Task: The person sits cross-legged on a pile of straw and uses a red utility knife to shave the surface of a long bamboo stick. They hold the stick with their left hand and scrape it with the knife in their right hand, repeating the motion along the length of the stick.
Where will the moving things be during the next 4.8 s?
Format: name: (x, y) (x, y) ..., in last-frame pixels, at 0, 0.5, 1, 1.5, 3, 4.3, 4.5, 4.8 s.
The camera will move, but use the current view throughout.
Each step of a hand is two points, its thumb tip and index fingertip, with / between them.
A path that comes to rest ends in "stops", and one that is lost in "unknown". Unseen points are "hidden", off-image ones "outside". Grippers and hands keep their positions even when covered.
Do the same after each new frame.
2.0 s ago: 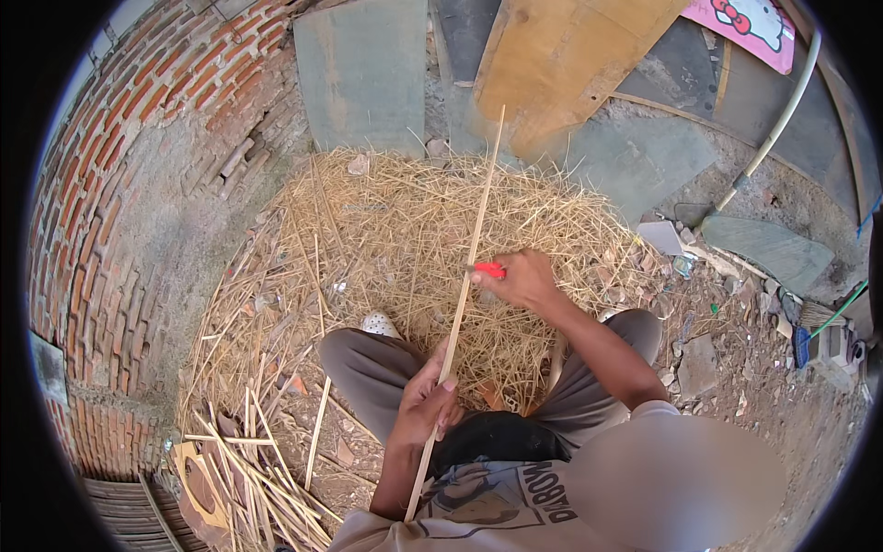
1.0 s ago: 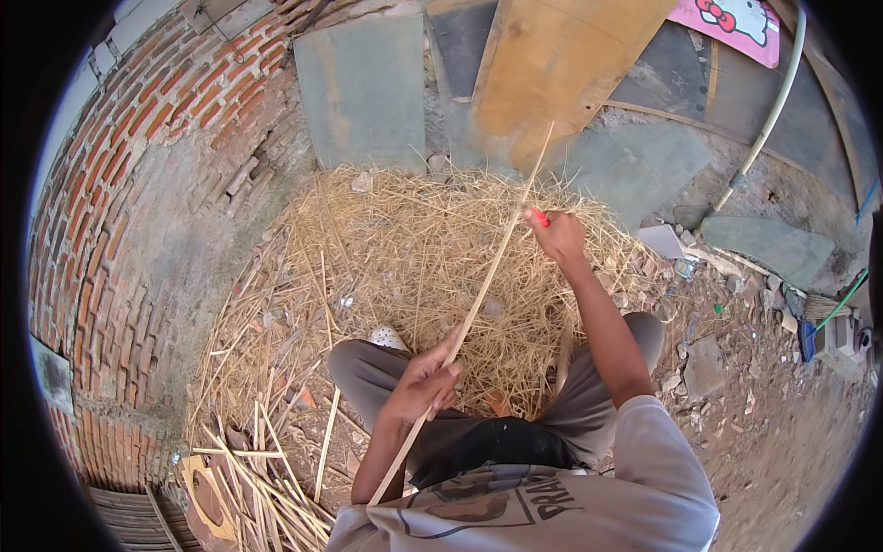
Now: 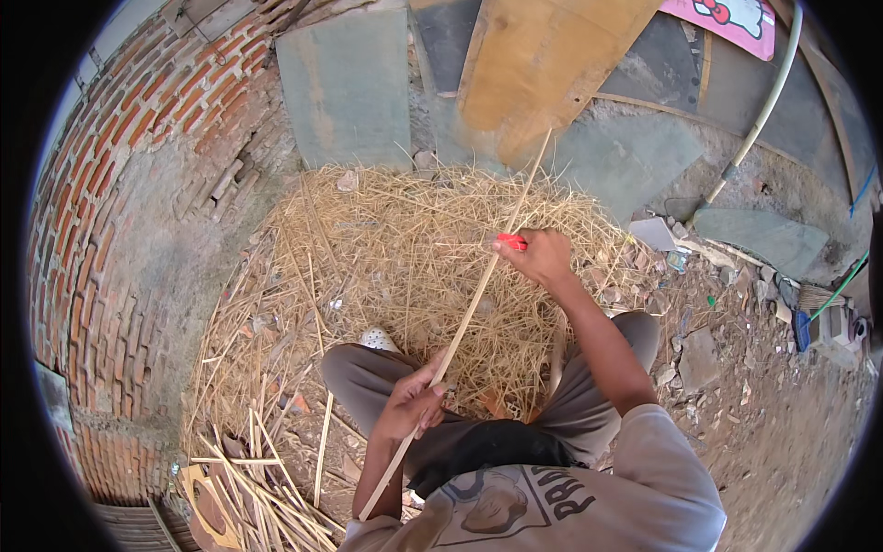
long bamboo stick: (468, 317) (491, 305) (468, 317) (471, 362) (466, 343) (441, 335) (446, 334) (461, 348)
red utility knife: (513, 241) (513, 257) (526, 247) (606, 202) (506, 260) (470, 330) (477, 312) (508, 257)
left hand: (444, 387)/(447, 348) (419, 425)/(428, 386) (418, 431)/(424, 395) (395, 485)/(406, 454) (455, 444)/(449, 399) (437, 442)/(425, 402) (438, 438)/(427, 396) (445, 458)/(438, 419)
right hand: (491, 249)/(523, 253) (489, 267)/(527, 263) (501, 255)/(538, 253) (588, 183)/(598, 218) (483, 271)/(517, 264) (454, 352)/(492, 326) (459, 332)/(498, 310) (485, 262)/(522, 270)

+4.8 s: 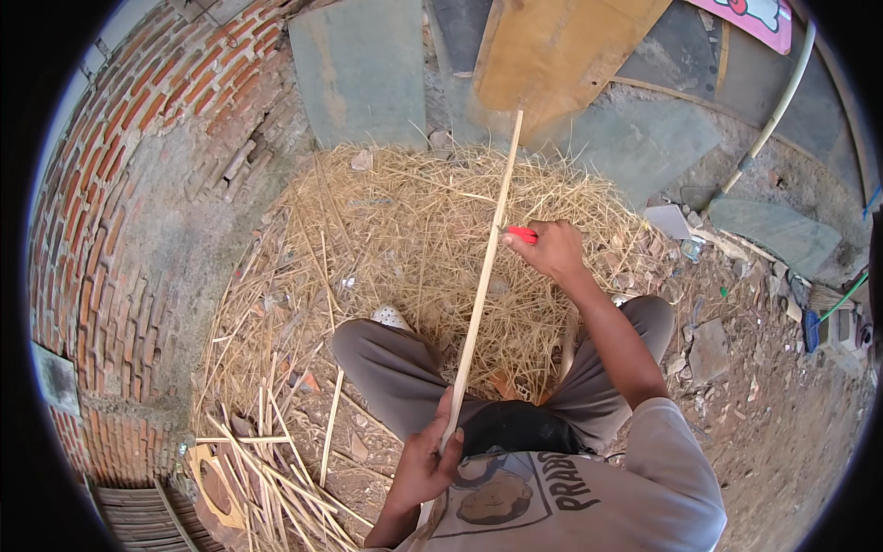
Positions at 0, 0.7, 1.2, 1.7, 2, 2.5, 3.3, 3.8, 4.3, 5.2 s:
long bamboo stick: (475, 324) (448, 315) (453, 310) (454, 327) (463, 322) (509, 342) (456, 299) (455, 300) (454, 298) (436, 312)
red utility knife: (524, 235) (474, 329) (478, 326) (479, 315) (493, 282) (581, 190) (480, 302) (476, 320) (483, 288) (512, 256)
left hand: (455, 437)/(449, 396) (439, 424)/(429, 385) (444, 411)/(437, 375) (449, 417)/(445, 382) (453, 418)/(450, 381) (470, 451)/(473, 419) (452, 401)/(443, 368) (449, 395)/(444, 364) (450, 396)/(448, 369) (434, 421)/(426, 387)
right hand: (501, 239)/(537, 249) (457, 353)/(491, 327) (460, 351)/(500, 321) (462, 330)/(499, 309) (473, 299)/(508, 282) (555, 181)/(564, 213) (463, 328)/(502, 297) (460, 345)/(496, 314) (464, 311)/(502, 284) (488, 265)/(521, 269)

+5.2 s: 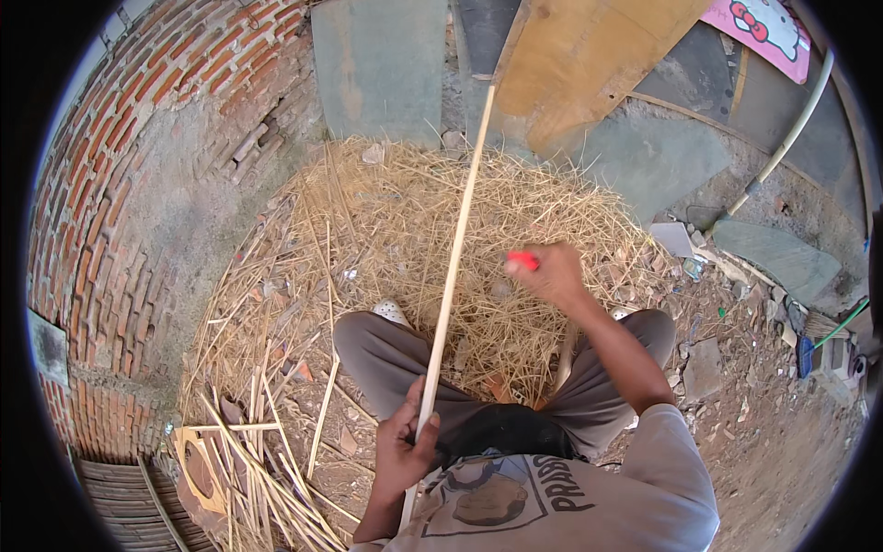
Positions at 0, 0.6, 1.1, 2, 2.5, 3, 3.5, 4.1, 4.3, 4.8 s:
long bamboo stick: (446, 309) (471, 304) (511, 335) (465, 298) (480, 314) (469, 329) (456, 314) (478, 321) (483, 326) (448, 314)
red utility knife: (524, 259) (504, 282) (596, 191) (484, 314) (522, 245) (570, 211) (480, 319) (522, 246) (530, 229) (502, 293)
left hand: (435, 418)/(429, 383) (456, 406)/(452, 371) (464, 444)/(466, 413) (451, 393)/(450, 364) (461, 409)/(461, 380) (448, 428)/(449, 401) (446, 405)/(444, 378) (458, 419)/(462, 393) (461, 426)/(464, 398) (432, 412)/(432, 385)
right hand: (501, 267)/(531, 273) (483, 295)/(523, 279) (571, 181)/(581, 215) (467, 338)/(506, 308) (501, 252)/(535, 252) (545, 206)/(562, 233) (462, 346)/(501, 318) (499, 256)/(533, 255) (509, 236)/(541, 242) (479, 311)/(513, 298)

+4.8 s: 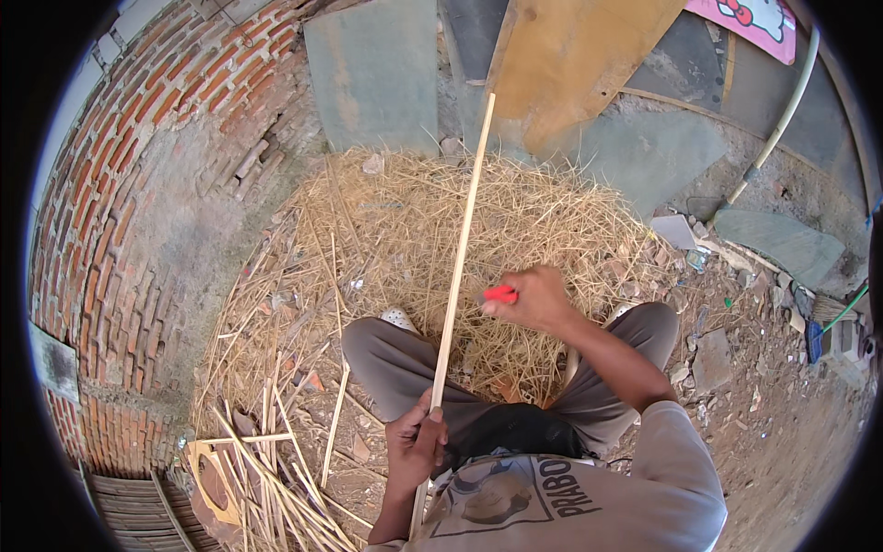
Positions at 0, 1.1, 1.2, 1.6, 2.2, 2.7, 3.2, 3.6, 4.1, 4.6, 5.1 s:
long bamboo stick: (450, 317) (463, 319) (464, 320) (479, 321) (480, 333) (456, 317) (466, 318) (479, 328) (512, 346) (459, 318) (462, 309)
red utility knife: (502, 294) (484, 330) (485, 322) (512, 267) (562, 216) (479, 331) (494, 295) (522, 248) (579, 201) (482, 330) (484, 318)
left hand: (437, 413)/(437, 387) (451, 411)/(451, 384) (451, 412)/(452, 384) (466, 415)/(468, 390) (454, 436)/(459, 412) (446, 407)/(447, 381) (456, 407)/(457, 383) (463, 425)/(464, 399) (472, 457)/(477, 432) (447, 420)/(448, 392) (453, 403)/(452, 376)
right hand: (479, 312)/(514, 299) (467, 351)/(501, 325) (468, 344)/(503, 319) (492, 281)/(529, 269) (537, 209)/(556, 240) (463, 357)/(498, 328) (476, 318)/(513, 296) (495, 266)/(530, 261) (563, 190)/(576, 221) (464, 351)/(498, 325) (467, 343)/(505, 317)

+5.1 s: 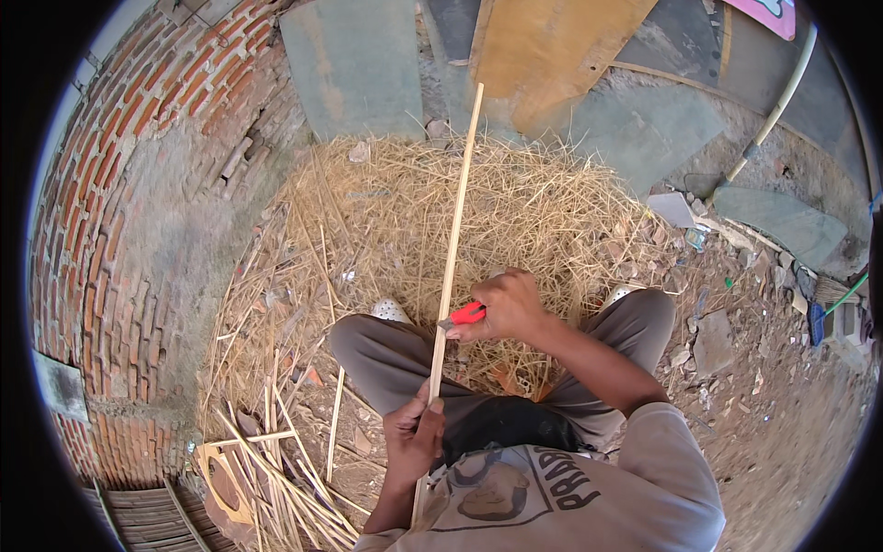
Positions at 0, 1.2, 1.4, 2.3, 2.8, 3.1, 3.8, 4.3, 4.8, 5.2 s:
long bamboo stick: (444, 306) (446, 319) (432, 309) (472, 309) (460, 300) (462, 311) (468, 320) (468, 306) (487, 313) (451, 322)
red utility knife: (469, 313) (474, 318) (462, 302) (510, 197) (492, 254) (499, 232) (510, 206) (505, 240) (529, 198) (576, 162)
left hand: (439, 404)/(438, 375) (435, 419)/(439, 393) (424, 414)/(428, 389) (449, 416)/(455, 390) (441, 412)/(443, 383) (450, 420)/(449, 388) (457, 434)/(460, 405) (443, 429)/(445, 397) (458, 438)/(460, 406) (433, 442)/(437, 416)
right hand: (452, 340)/(491, 310) (456, 346)/(494, 314) (446, 331)/(487, 296) (488, 203)/(523, 213) (471, 273)/(508, 257) (478, 247)/(515, 238) (491, 204)/(525, 214) (485, 254)/(519, 246) (504, 208)/(535, 210) (552, 159)/(568, 183)

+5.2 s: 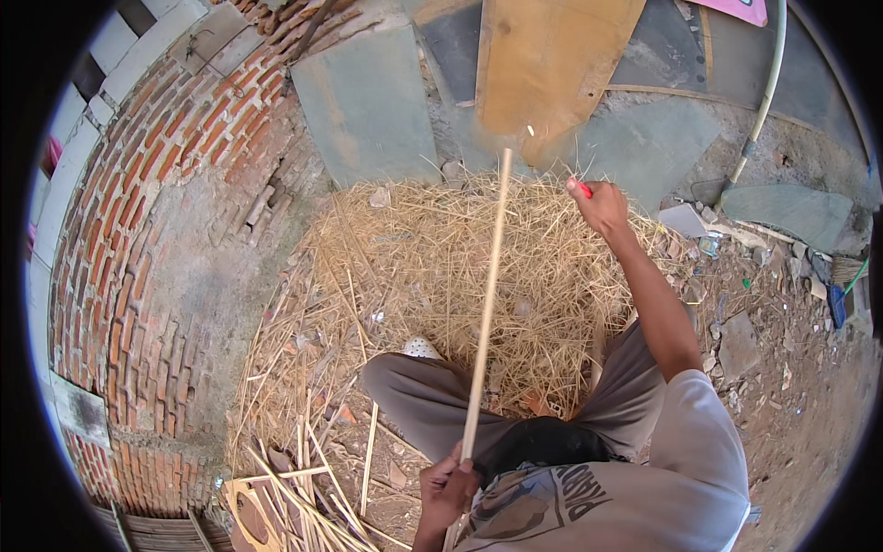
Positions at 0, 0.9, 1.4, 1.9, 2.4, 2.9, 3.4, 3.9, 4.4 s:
long bamboo stick: (481, 348) (488, 335) (471, 335) (481, 341) (498, 341) (465, 344) (474, 336) (494, 333) (501, 342)
red utility knife: (584, 189) (512, 272) (492, 340) (504, 322) (530, 243) (522, 270) (502, 320) (523, 269) (541, 223)
left hand: (470, 461)/(473, 436) (479, 429)/(481, 406) (472, 426)/(469, 401) (478, 435)/(477, 409) (488, 443)/(489, 418) (458, 445)/(461, 422) (462, 423)/(475, 402) (475, 431)/(490, 410) (477, 450)/(490, 428)
right hand: (561, 190)/(579, 210) (494, 297)/(532, 289) (481, 361)/(514, 328) (489, 347)/(523, 317) (508, 262)/(543, 257) (504, 284)/(538, 282) (485, 347)/(521, 321) (503, 293)/(539, 274) (520, 237)/(552, 232)

